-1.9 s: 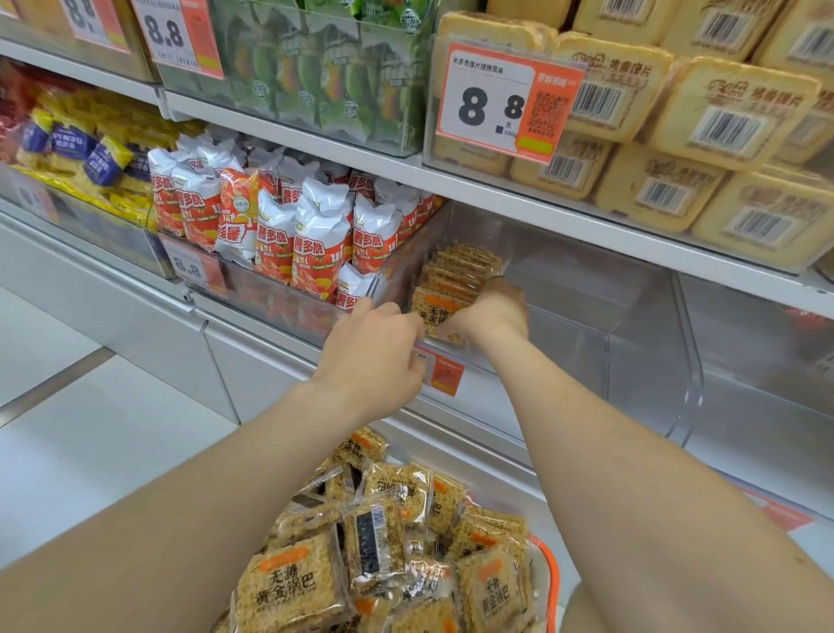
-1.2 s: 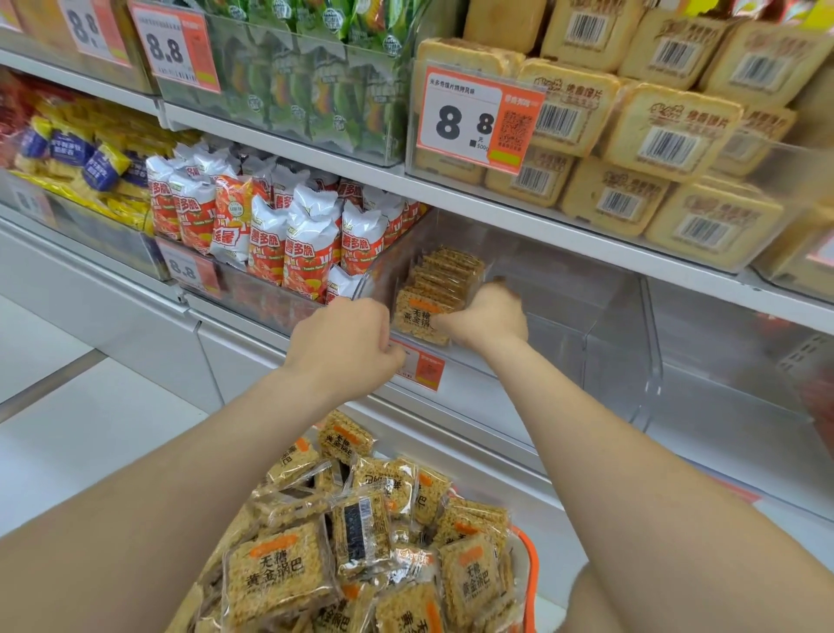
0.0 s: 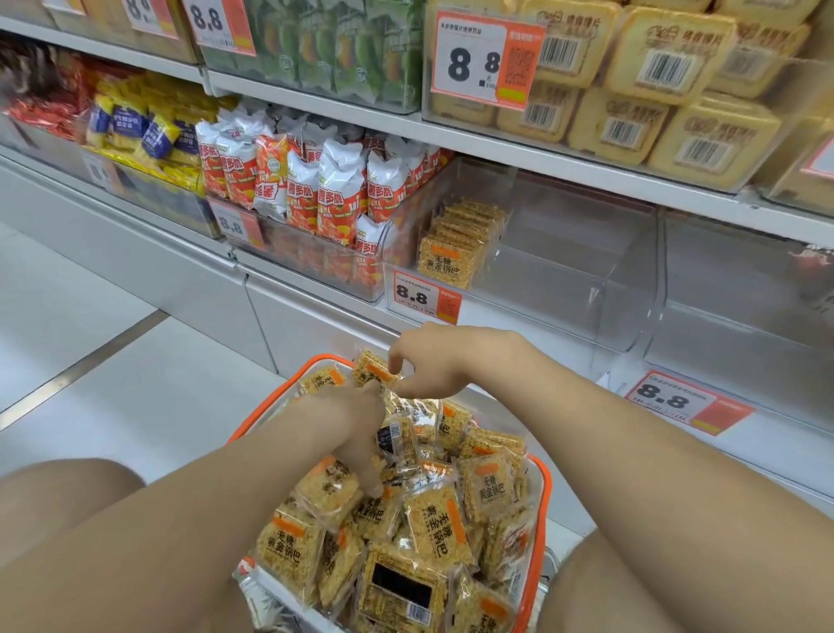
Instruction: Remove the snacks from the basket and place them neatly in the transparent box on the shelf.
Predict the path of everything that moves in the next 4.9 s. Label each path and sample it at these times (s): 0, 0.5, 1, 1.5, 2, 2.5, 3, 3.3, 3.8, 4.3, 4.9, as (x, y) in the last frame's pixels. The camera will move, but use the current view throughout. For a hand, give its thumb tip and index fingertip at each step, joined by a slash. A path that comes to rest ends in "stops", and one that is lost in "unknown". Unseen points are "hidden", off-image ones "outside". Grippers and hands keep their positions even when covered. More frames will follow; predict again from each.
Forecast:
rice cracker packet with orange label: (328, 486) (415, 369) (422, 254) (441, 236) (450, 264) (436, 261) (436, 261) (438, 263) (437, 262) (441, 254) (441, 254)
left hand: (382, 494)/(357, 437) (414, 315)/(395, 349) (386, 259)/(408, 258) (392, 224)/(405, 226) (387, 275)/(397, 260) (394, 273)/(392, 260) (396, 283)/(389, 284) (396, 295)/(392, 300) (397, 299)/(391, 305) (370, 396)/(358, 387) (346, 399)/(373, 366)
right hand: (397, 382)/(405, 369) (452, 340)/(449, 335) (441, 252)/(448, 277) (461, 239)/(447, 215) (474, 270)/(467, 245) (459, 261)/(474, 245) (460, 249)/(474, 244) (456, 252)/(467, 251) (465, 250)/(472, 243) (395, 346)/(403, 349) (415, 353)/(410, 352)

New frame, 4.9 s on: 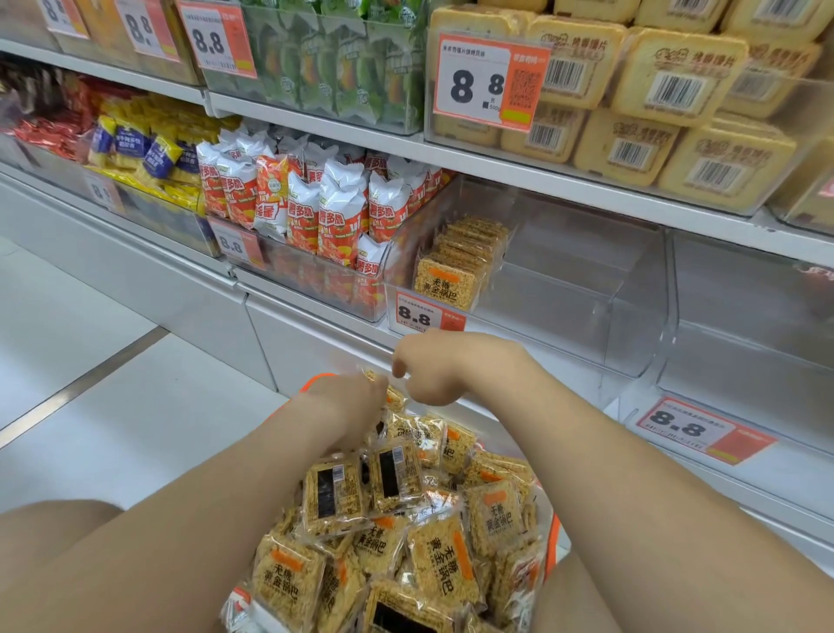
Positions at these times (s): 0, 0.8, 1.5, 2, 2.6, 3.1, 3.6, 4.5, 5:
rice cracker packet with orange label: hidden (421, 323) (444, 294) (451, 294) (435, 285) stops
rice cracker packet with orange label: hidden hidden hidden hidden hidden hidden hidden (419, 353) (444, 304)
left hand: (347, 424)/(374, 389) (422, 268)/(404, 287) (407, 257)/(406, 250) (388, 302)/(406, 281) (390, 302)/(406, 283) (390, 371)/(393, 366) (359, 550)/(387, 461) (400, 323)/(419, 312) (395, 287)/(403, 281)
right hand: (418, 378)/(412, 375) (447, 310)/(449, 292) (464, 276)/(468, 268) (466, 294)/(475, 283) (453, 296)/(465, 283) (422, 346)/(424, 348) (421, 410)/(424, 402) (458, 321)/(427, 315) (465, 278)/(457, 279)

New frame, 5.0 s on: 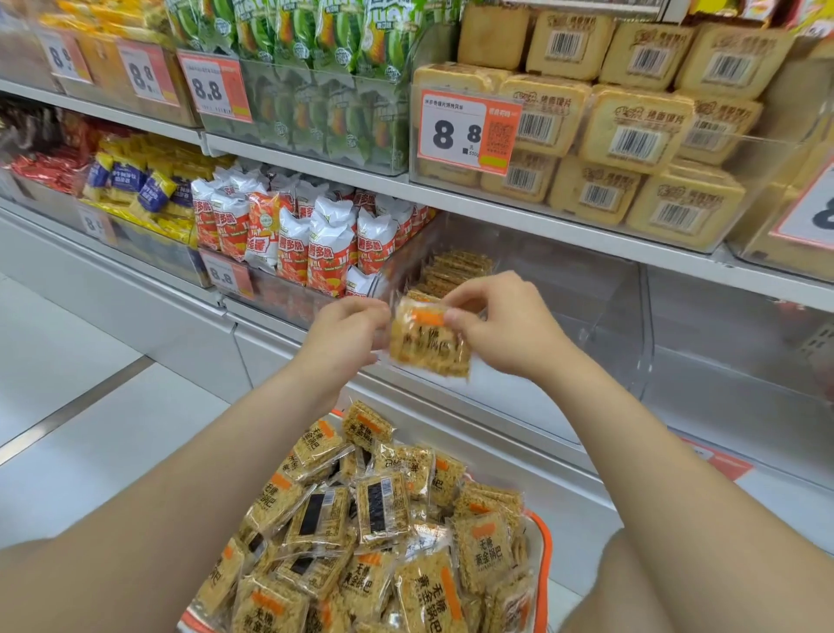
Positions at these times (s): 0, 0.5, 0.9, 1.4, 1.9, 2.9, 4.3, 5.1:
rice cracker packet with orange label: (430, 335) (431, 321) (413, 319) stops
rice cracker packet with orange label: (429, 594) (429, 594) (429, 594) (429, 594) (431, 601) (444, 407) (412, 324) (429, 326)
left hand: (383, 318)/(390, 313) (372, 342)/(395, 340) (370, 349)/(388, 351) (396, 406)/(408, 404) (442, 572)/(425, 553) (426, 371)/(440, 366) (366, 336)/(405, 309) (387, 338)/(415, 317)
right hand: (449, 309)/(442, 311) (450, 317)/(447, 312) (446, 322)/(433, 322) (424, 333)/(407, 350) (465, 434)/(479, 451) (478, 403)/(480, 393) (427, 324)/(422, 323) (459, 314)/(456, 310)

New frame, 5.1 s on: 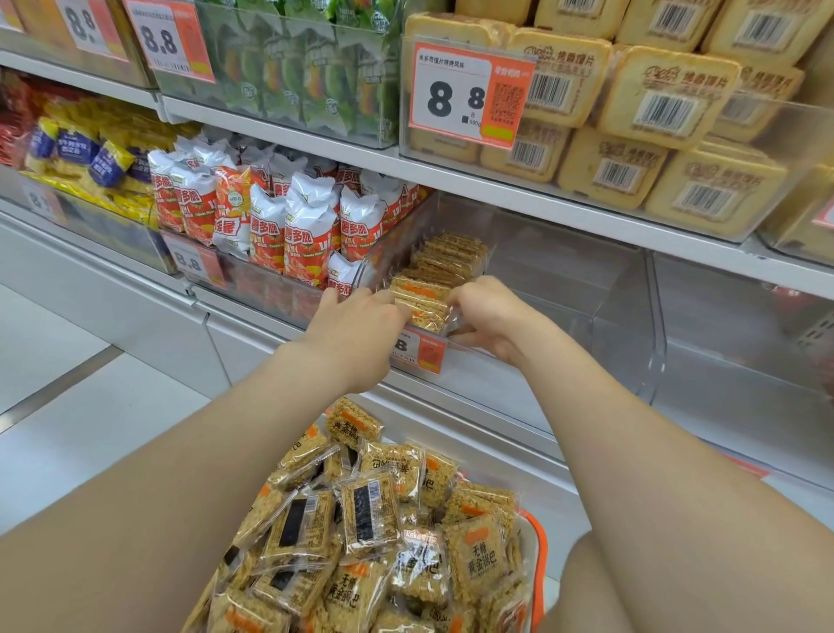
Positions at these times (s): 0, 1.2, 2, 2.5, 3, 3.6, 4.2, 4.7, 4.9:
rice cracker packet with orange label: (476, 553) (476, 553) (480, 554) (457, 507) (451, 373) (516, 276) (520, 271) (509, 269) (508, 270)
left hand: (374, 333)/(404, 309) (395, 350)/(414, 319) (423, 522)/(409, 500) (447, 448)/(428, 456) (412, 308)/(439, 332) (470, 299)/(461, 291) (484, 330)/(467, 319) stops
right hand: (453, 305)/(449, 301) (475, 293)/(469, 309) (495, 541)/(451, 515) (455, 488)/(455, 465) (511, 326)/(483, 321) (530, 266)/(535, 245) (534, 269)/(536, 256) (523, 286)/(520, 263) (529, 288)/(530, 266)

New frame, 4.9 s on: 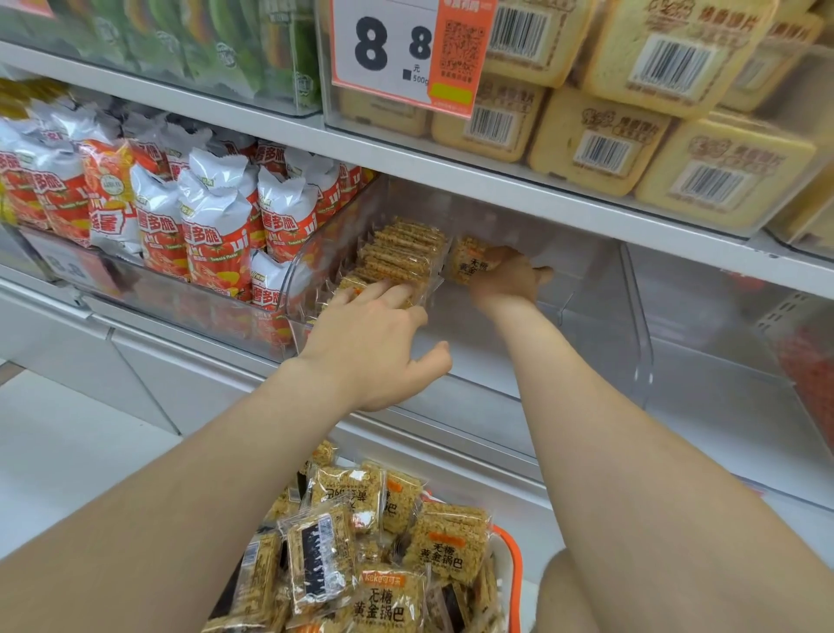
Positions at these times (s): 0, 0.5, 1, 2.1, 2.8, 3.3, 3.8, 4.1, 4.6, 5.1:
rice cracker packet with orange label: (387, 602) (387, 602) (387, 602) (389, 624) (423, 537) (412, 410) (420, 365) (467, 288) (478, 284) (471, 275)
left hand: (444, 342)/(423, 323) (446, 338)/(424, 321) (441, 330)/(422, 301) (389, 626)/(406, 567) (426, 530)/(429, 507) (401, 356)/(379, 335) (352, 324)/(402, 329) (383, 311)/(396, 292) (411, 336)/(397, 337) (417, 335)/(404, 317)
right hand: (494, 283)/(494, 257) (473, 281)/(474, 239) (479, 286)/(484, 263) (422, 486)/(418, 494) (456, 459)/(459, 474) (426, 388)/(434, 360) (441, 361)/(443, 323) (482, 279)/(487, 261) (503, 292)/(502, 268) (501, 283)/(554, 258)

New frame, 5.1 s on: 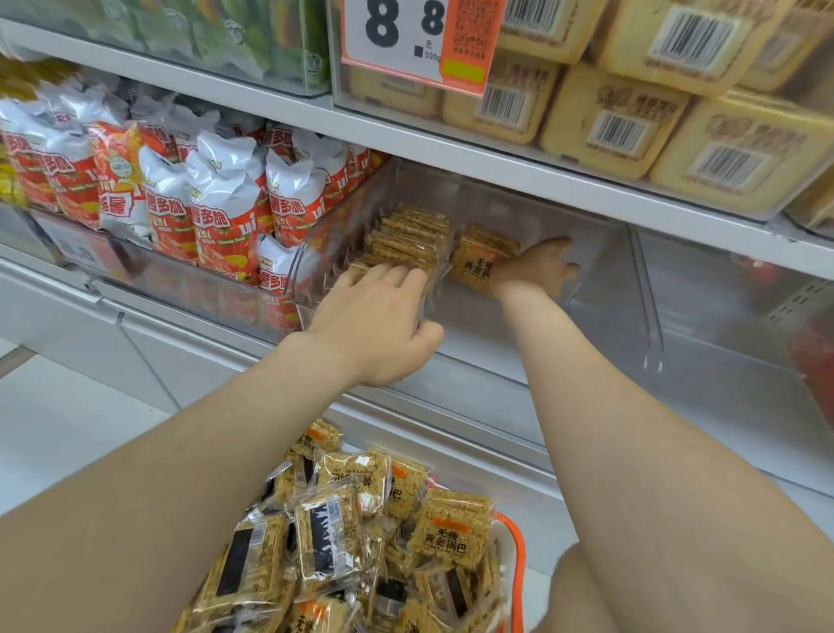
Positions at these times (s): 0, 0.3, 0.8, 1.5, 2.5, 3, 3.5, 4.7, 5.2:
rice cracker packet with orange label and black back panel: outside outside outside outside outside (417, 480) (447, 460) (475, 270) (473, 273)
left hand: (424, 321)/(411, 304) (427, 315)/(414, 295) (448, 312)/(435, 292) (418, 514)/(409, 514) (400, 582)/(404, 541) (369, 425)/(401, 448) (369, 390)/(406, 389) (441, 317)/(423, 323) (442, 315)/(424, 326)
right hand: (509, 271)/(563, 247) (503, 264)/(527, 252) (525, 281)/(516, 268) (474, 425)/(455, 439) (479, 545)/(433, 499) (436, 472)/(431, 457) (455, 446)/(458, 380) (510, 270)/(513, 245) (502, 291)/(490, 253)

